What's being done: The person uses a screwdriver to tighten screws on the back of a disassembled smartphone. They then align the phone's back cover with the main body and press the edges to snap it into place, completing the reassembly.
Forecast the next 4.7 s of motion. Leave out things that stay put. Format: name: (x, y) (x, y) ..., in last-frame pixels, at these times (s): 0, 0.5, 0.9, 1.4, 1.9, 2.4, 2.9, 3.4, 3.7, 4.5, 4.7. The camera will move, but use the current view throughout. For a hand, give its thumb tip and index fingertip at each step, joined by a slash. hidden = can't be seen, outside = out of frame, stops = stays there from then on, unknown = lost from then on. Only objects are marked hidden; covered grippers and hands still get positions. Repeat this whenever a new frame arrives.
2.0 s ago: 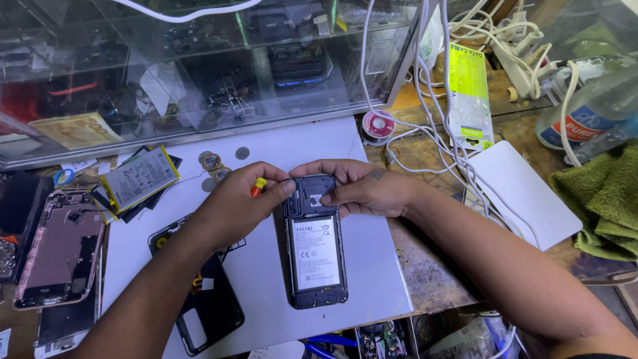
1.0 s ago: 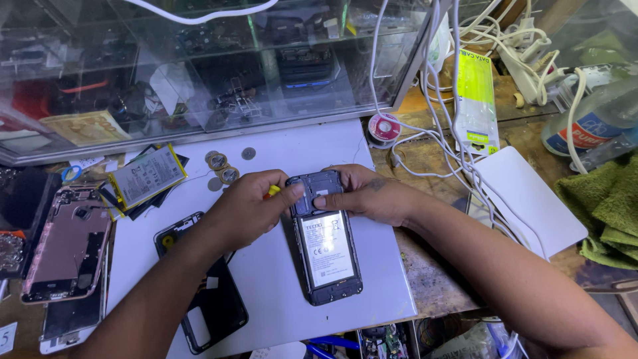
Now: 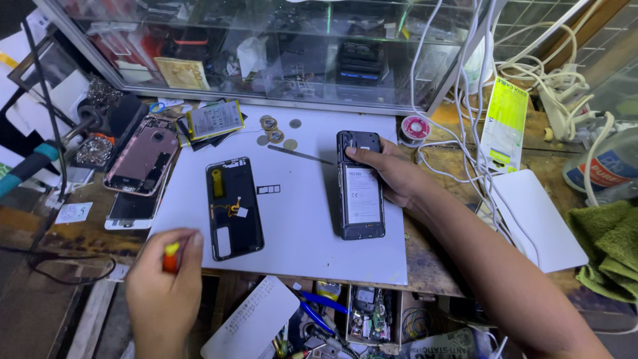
orange screwdriver with yellow cap: (170, 258) (212, 354) (319, 347) (312, 327) (314, 326) (298, 187) (312, 137) (316, 136) stops
left hand: (200, 237)/(192, 234) (245, 339)/(242, 318) (307, 328)/(329, 325) (291, 310)/(322, 311) (294, 311)/(323, 311) (319, 186)/(312, 173) (337, 144)/(327, 135) (347, 137)/(333, 139) (348, 134)/(334, 141) (345, 137)/(333, 154) (344, 137)/(334, 153)
right hand: (349, 152)/(349, 149) (350, 150)/(347, 150) (358, 137)/(346, 150) (356, 144)/(342, 149) (358, 142)/(343, 148) (357, 139)/(342, 146) (357, 137)/(342, 143) (346, 162)/(341, 143) (347, 162)/(341, 143) (362, 142)/(349, 141) (364, 136)/(349, 142)

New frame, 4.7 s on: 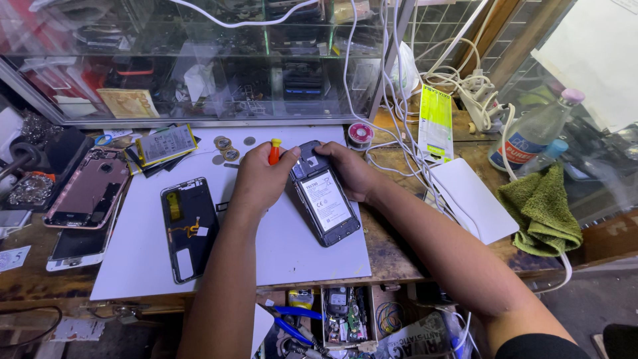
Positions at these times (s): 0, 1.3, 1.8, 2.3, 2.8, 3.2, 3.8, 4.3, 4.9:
black smartphone body with battery: (323, 193) (311, 193) (310, 193) (309, 193) (310, 192) (310, 192) (310, 191) (318, 191) (337, 185)
orange screwdriver with yellow cap: (274, 153) (268, 151) (267, 151) (268, 150) (267, 149) (268, 150) (265, 144) (270, 146) (284, 141)
left hand: (298, 149)/(291, 165) (286, 144)/(282, 156) (286, 143)/(279, 162) (286, 142)/(279, 159) (284, 142)/(277, 161) (286, 142)/(277, 161) (279, 132)/(278, 156) (288, 138)/(285, 154) (302, 137)/(310, 131)

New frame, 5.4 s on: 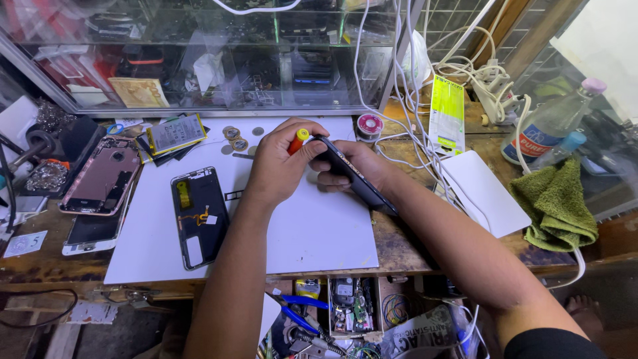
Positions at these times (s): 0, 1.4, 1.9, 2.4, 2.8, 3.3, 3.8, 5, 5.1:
black smartphone body with battery: (354, 175) (332, 188) (330, 184) (324, 186) (329, 187) (352, 191) (347, 191) (327, 256) (328, 257)
orange screwdriver with yellow cap: (297, 142) (283, 137) (254, 198) (323, 240) (340, 237) (363, 265) (333, 261) (276, 272) (253, 248)
left hand: (324, 145)/(322, 135) (315, 141)/(298, 127) (274, 178)/(272, 173) (340, 226)/(323, 237) (347, 226)/(331, 238) (377, 257)/(347, 223) (350, 246)/(336, 224) (296, 283)/(288, 249) (279, 242)/(281, 234)
right hand: (326, 145)/(329, 162) (315, 169)/(306, 164) (317, 163)/(309, 160) (323, 160)/(315, 151) (340, 140)/(320, 160) (358, 133)/(334, 160) (368, 129)/(346, 154) (340, 193)/(323, 197) (339, 193)/(320, 199)

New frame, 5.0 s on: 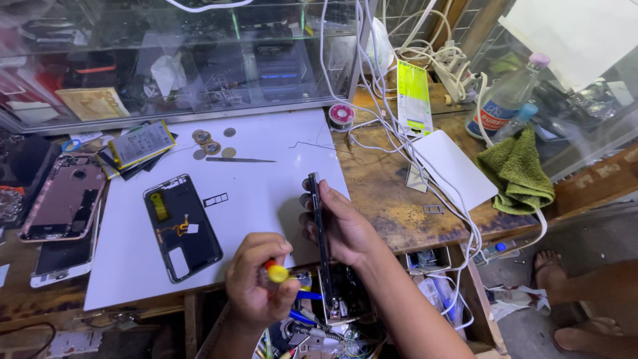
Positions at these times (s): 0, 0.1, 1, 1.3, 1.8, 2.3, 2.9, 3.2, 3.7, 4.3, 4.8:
black smartphone body with battery: (321, 247) (322, 248) (335, 235) (333, 234) (330, 233) (329, 231) (331, 231) (331, 230) (331, 230) (345, 233) (365, 224)
black phone back cover: (182, 227) (182, 227) (200, 223) (193, 225) (181, 228) (181, 228) (181, 234) (189, 230) (191, 230) (187, 240) (231, 211)
orange screwdriver with yellow cap: (273, 270) (247, 250) (203, 200) (191, 206) (140, 232) (127, 236) (143, 235) (142, 230) (155, 233) (153, 245) (189, 225)
black SIM card tray: (215, 199) (215, 199) (215, 199) (215, 199) (215, 199) (215, 199) (215, 199) (234, 209) (281, 213) stops
left hand: (295, 278)/(283, 246) (272, 240)/(273, 231) (216, 204)/(205, 188) (198, 195)/(188, 178) (149, 231)/(143, 219) (138, 236)/(133, 220) (156, 231)/(138, 230) (156, 230)/(139, 226) (190, 232)/(159, 224) (199, 246)/(144, 260) (211, 225)/(216, 217)
right hand: (326, 183)/(309, 190) (325, 184)/(307, 192) (333, 184)/(323, 193) (331, 185)/(324, 197) (332, 184)/(322, 193) (333, 183)/(324, 193) (336, 182)/(327, 191) (336, 181)/(327, 192) (337, 182)/(327, 191) (345, 180)/(327, 187) (375, 167)/(341, 186)

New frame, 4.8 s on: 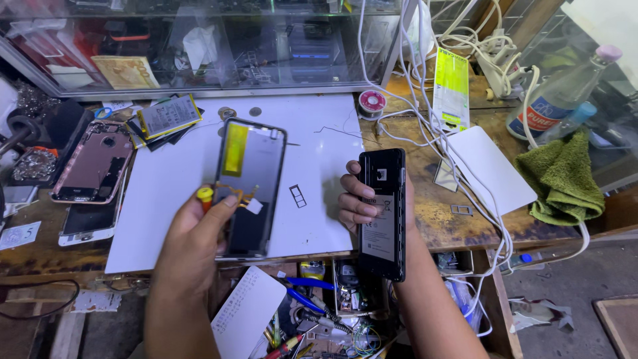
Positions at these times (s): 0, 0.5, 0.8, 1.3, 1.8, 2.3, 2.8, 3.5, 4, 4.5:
black phone back cover: (247, 189) (289, 201) (304, 197) (323, 201) (330, 202) (379, 251) (346, 244) (314, 250) (317, 257) (326, 265)
orange screwdriver with yellow cap: (205, 199) (261, 199) (276, 232) (294, 215) (300, 219) (349, 280) (327, 267) (304, 304) (291, 326) hidden
left hand: (227, 202)/(232, 194) (266, 206)/(313, 183) (269, 186)/(324, 187) (296, 202)/(344, 188) (327, 246)/(334, 183) (355, 254)/(378, 222) (360, 252)/(348, 210) (339, 286)/(300, 239) (332, 345)/(312, 260) (317, 293)/(326, 273)
right hand: (399, 155)/(361, 173) (390, 166)/(376, 181) (382, 175)/(369, 179) (404, 168)/(364, 177) (408, 167)/(364, 173) (373, 169)/(353, 185) (377, 165)/(354, 181) (382, 158)/(356, 179) (392, 160)/(368, 177) (386, 161)/(357, 181)

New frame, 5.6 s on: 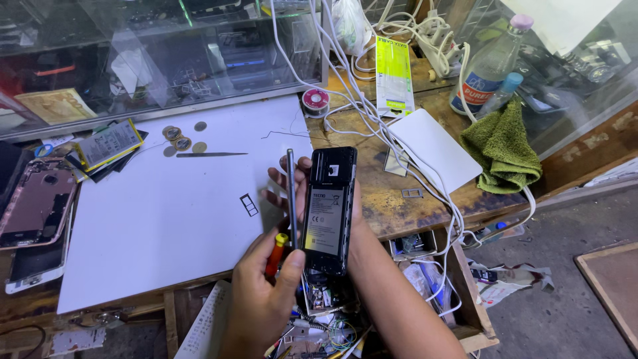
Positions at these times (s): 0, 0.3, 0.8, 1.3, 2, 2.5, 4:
black smartphone body with battery: (329, 211) (339, 210) (331, 212) (331, 214) (325, 217) (312, 213) (284, 242)
black phone back cover: (294, 219) (316, 210) (327, 210) (328, 212) (323, 216) (312, 213) (283, 244)
orange screwdriver with yellow cap: (276, 254) (293, 243) (304, 242) (306, 244) (301, 247) (292, 250) (225, 215)
left hand: (300, 253)/(302, 236) (333, 244)/(295, 210) (345, 247)/(301, 210) (349, 251)/(304, 208) (348, 258)/(294, 204) (340, 253)/(279, 206) (245, 197)/(246, 216)
right hand: (335, 154)/(310, 168) (337, 157)/(303, 160) (338, 159)/(307, 163) (340, 163)/(304, 154) (333, 169)/(297, 165) (321, 169)/(292, 152) (286, 182)/(272, 199)

